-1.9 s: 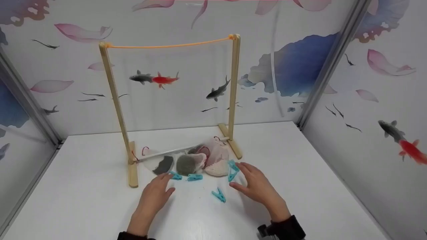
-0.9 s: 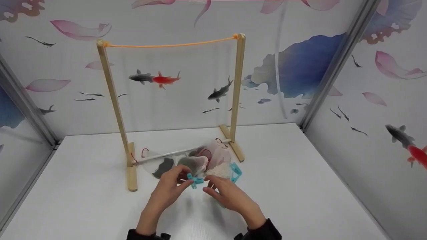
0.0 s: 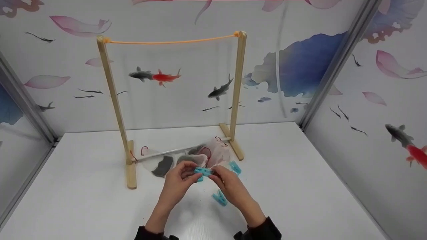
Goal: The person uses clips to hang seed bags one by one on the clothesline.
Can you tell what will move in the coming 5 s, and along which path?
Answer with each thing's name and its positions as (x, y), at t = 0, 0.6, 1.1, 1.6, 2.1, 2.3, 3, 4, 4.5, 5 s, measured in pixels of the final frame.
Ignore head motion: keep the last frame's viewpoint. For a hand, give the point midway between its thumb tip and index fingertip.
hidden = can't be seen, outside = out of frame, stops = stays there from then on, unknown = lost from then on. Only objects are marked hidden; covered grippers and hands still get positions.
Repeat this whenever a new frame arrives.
turquoise clothespin: (204, 172) (219, 160) (221, 159) (224, 156) (206, 109) (188, 81) (151, 45) (143, 61) stops
mesh bag of green seeds: (191, 160) (191, 161) (193, 158) (185, 155) (170, 134) (155, 113) (143, 77) (149, 87) stops
left hand: (203, 170) (204, 169) (203, 161) (186, 145) (171, 118) (159, 97) (139, 57) (142, 65) (168, 102) (201, 175)
right hand: (212, 176) (227, 166) (230, 165) (231, 161) (216, 113) (201, 87) (164, 49) (160, 64) (186, 115) (216, 191)

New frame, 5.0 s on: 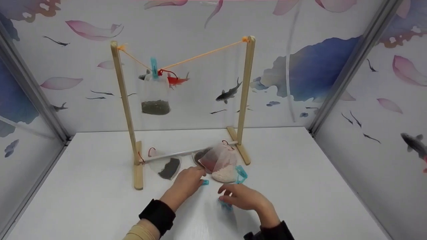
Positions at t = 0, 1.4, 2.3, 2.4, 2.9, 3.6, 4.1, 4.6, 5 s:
turquoise clothespin: (204, 182) (211, 182) (213, 180) (212, 180) (216, 179) (216, 180) (216, 180) (220, 177) (230, 155)
mesh bag of black seeds: (165, 165) (165, 165) (165, 165) (165, 165) (167, 165) (177, 182) (184, 188) (189, 181) (187, 173)
left hand: (207, 179) (215, 181) (215, 177) (214, 177) (178, 179) (172, 187) (172, 183) (186, 176) (193, 164)
right hand: (222, 196) (219, 190) (222, 187) (223, 188) (225, 187) (224, 187) (226, 187) (231, 185) (240, 164)

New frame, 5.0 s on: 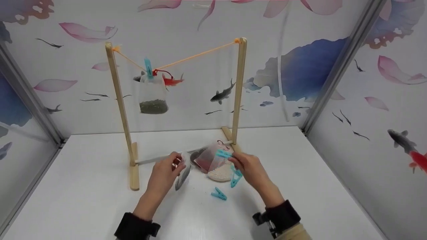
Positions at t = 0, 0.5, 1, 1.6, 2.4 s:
turquoise clothespin: (224, 154) (212, 95) (186, 60) (178, 62) (179, 63)
mesh bag of black seeds: (182, 172) (194, 139) (176, 95) (171, 86) (167, 87)
left hand: (188, 163) (193, 125) (179, 82) (168, 72) (170, 73)
right hand: (234, 162) (225, 100) (198, 64) (188, 63) (186, 66)

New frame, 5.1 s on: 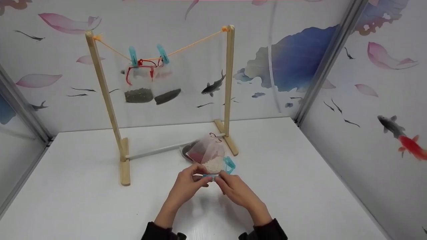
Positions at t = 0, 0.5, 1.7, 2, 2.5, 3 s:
turquoise clothespin: (210, 176) (208, 176) (210, 171) (225, 161) (231, 149) (224, 100)
mesh bag of white seeds: (214, 160) (214, 160) (214, 160) (214, 160) (216, 159) (213, 148)
left hand: (214, 176) (213, 176) (209, 167) (209, 162) (218, 153) (216, 138)
right hand: (220, 182) (217, 182) (220, 178) (234, 169) (239, 156) (235, 106)

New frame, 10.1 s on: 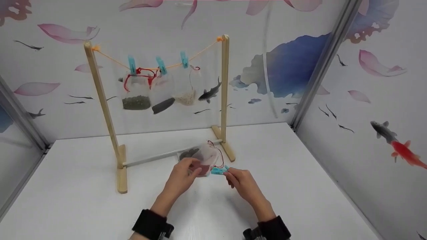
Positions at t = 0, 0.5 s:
turquoise clothespin: (218, 171) (222, 137)
left hand: (203, 166) (204, 153)
right hand: (229, 177) (233, 143)

